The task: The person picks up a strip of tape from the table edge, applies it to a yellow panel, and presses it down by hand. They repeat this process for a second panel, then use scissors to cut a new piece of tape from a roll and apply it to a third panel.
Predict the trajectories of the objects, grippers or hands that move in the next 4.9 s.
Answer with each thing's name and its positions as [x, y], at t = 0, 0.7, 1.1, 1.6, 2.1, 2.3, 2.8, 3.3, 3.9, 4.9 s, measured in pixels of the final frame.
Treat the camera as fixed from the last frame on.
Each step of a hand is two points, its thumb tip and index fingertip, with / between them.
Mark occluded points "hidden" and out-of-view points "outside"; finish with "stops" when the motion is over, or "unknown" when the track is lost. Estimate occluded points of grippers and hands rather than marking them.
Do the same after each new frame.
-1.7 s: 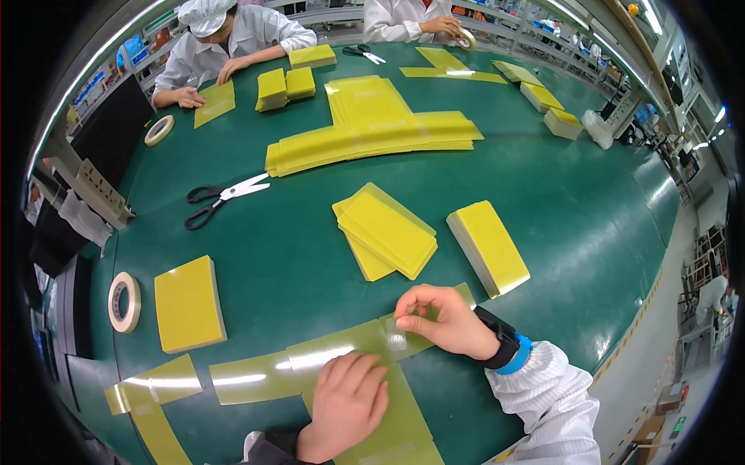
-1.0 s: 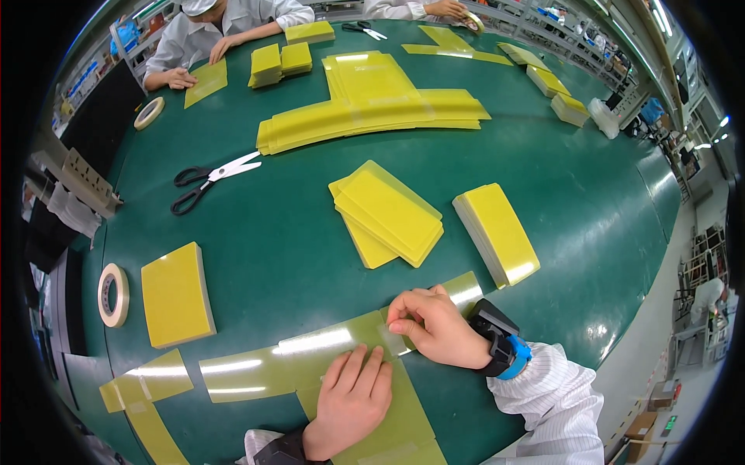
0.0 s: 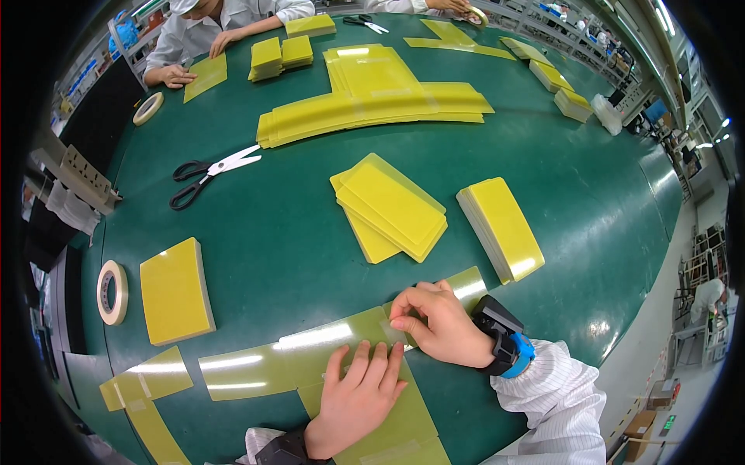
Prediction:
left hand: [397, 382]/[397, 349] [399, 382]/[396, 347] [399, 383]/[396, 347] [400, 382]/[394, 351] [400, 382]/[394, 349] [400, 381]/[395, 348] [399, 382]/[398, 347] [403, 359]/[393, 320] [417, 362]/[405, 341] [412, 417]/[394, 415]
right hand: [395, 322]/[399, 320] [394, 322]/[399, 320] [393, 322]/[398, 321] [396, 323]/[399, 319] [396, 322]/[399, 312] [398, 318]/[406, 300] [397, 294]/[407, 287] [404, 291]/[398, 275] [410, 284]/[403, 274] [418, 287]/[413, 282]

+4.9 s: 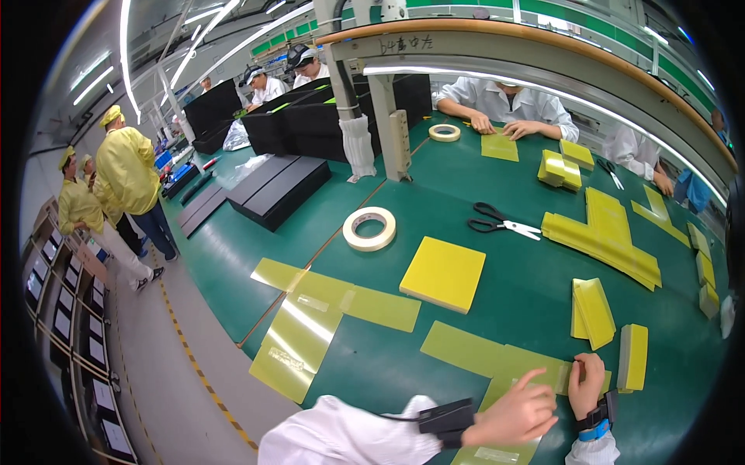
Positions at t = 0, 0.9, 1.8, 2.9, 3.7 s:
black-handled scissors: [505, 224] [505, 224] [508, 233] [533, 236] outside
left hand: [551, 423]/[538, 421] outside outside [386, 463]/outside outside
right hand: [577, 368]/[578, 363] [560, 392]/[562, 370] [482, 236]/[491, 229] [541, 252]/[536, 249] outside

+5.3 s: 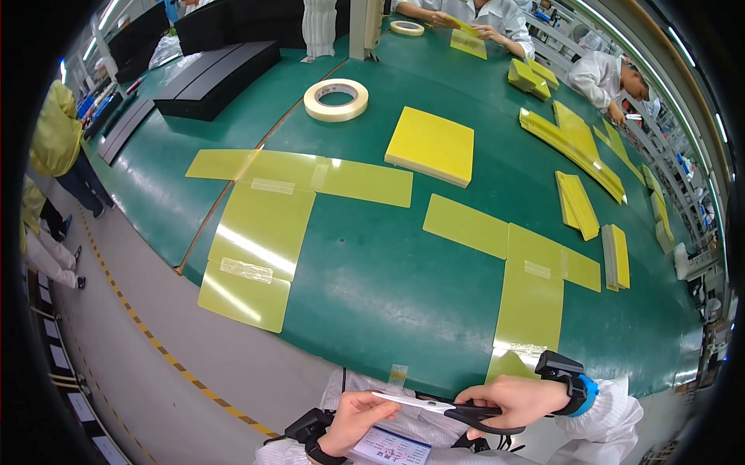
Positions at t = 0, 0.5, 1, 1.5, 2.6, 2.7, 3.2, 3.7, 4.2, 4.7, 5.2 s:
black-handled scissors: [448, 409] [448, 408] [448, 409] [444, 435] [503, 144] stops
short strip of clear tape: [398, 375] [398, 375] [398, 375] [398, 375] [398, 375] [398, 375] [427, 337] [611, 218] [524, 251] [525, 245] [525, 244]
left hand: [390, 406]/[398, 401] [391, 406]/[399, 403] [389, 407]/[398, 405] [382, 439]/[384, 434] [380, 396]/[362, 378] [379, 397]/[366, 381] [399, 352]/[377, 336] [493, 253]/[484, 232] [474, 264]/[478, 246] [477, 265]/[479, 248] [478, 265]/[485, 238]
right hand: [465, 438]/[459, 407] [466, 434]/[457, 406] [467, 433]/[458, 409] [471, 461]/[455, 413] [512, 169]/[512, 166] [508, 203]/[507, 201] [465, 349]/[455, 333] [593, 233]/[601, 214] [527, 277]/[525, 250] [528, 281]/[531, 251] unknown

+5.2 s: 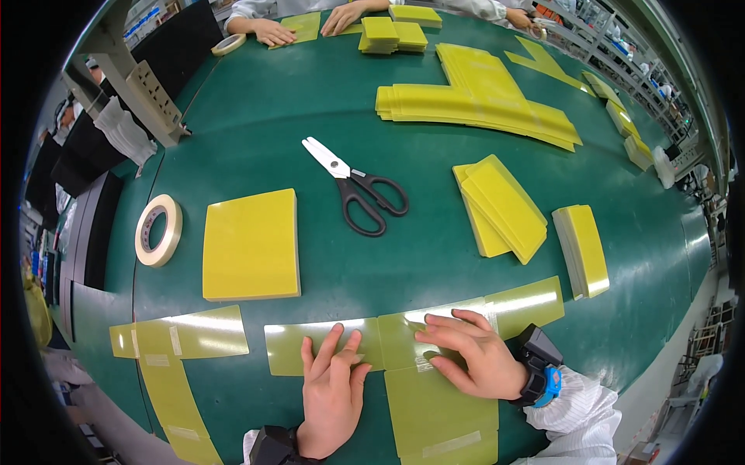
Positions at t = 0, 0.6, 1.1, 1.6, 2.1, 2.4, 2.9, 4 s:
short strip of clear tape: [416, 327] [414, 325] [430, 351] [387, 347] [388, 346] [386, 347] stops
left hand: [365, 365]/[357, 339] [367, 366]/[359, 354] [363, 360]/[356, 344] stops

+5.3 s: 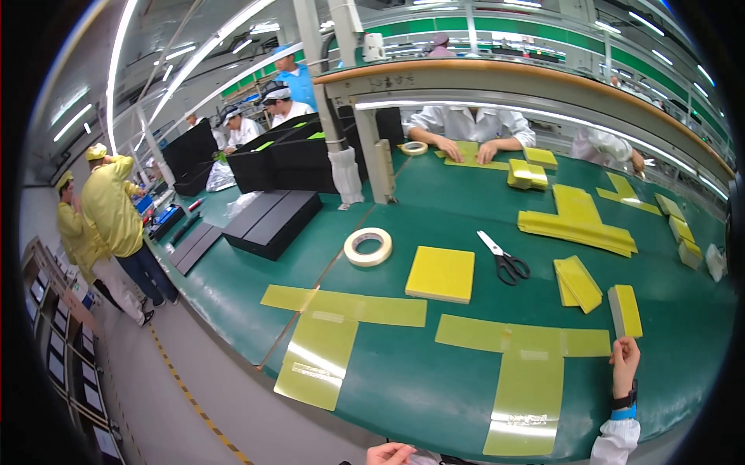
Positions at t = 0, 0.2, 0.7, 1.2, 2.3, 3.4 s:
T-shaped yellow panel assembly: [533, 358] [533, 358] [533, 358] [533, 358] [541, 378] [645, 392]
short strip of clear tape: [565, 342] [565, 342] [565, 342] [564, 343] [575, 367] [662, 381]
short strip of clear tape: [506, 337] [506, 337] [506, 337] [506, 337] [518, 355] [634, 373]
left hand: [410, 447]/[415, 450] [412, 446]/[416, 451] [415, 450]/[414, 447] [400, 446]/[400, 445] outside [455, 441]/[461, 429]
right hand: [617, 342]/[617, 345] [616, 344]/[616, 347] [619, 346]/[624, 338] [612, 350]/[620, 339] outside/[504, 441] outside/[613, 450]

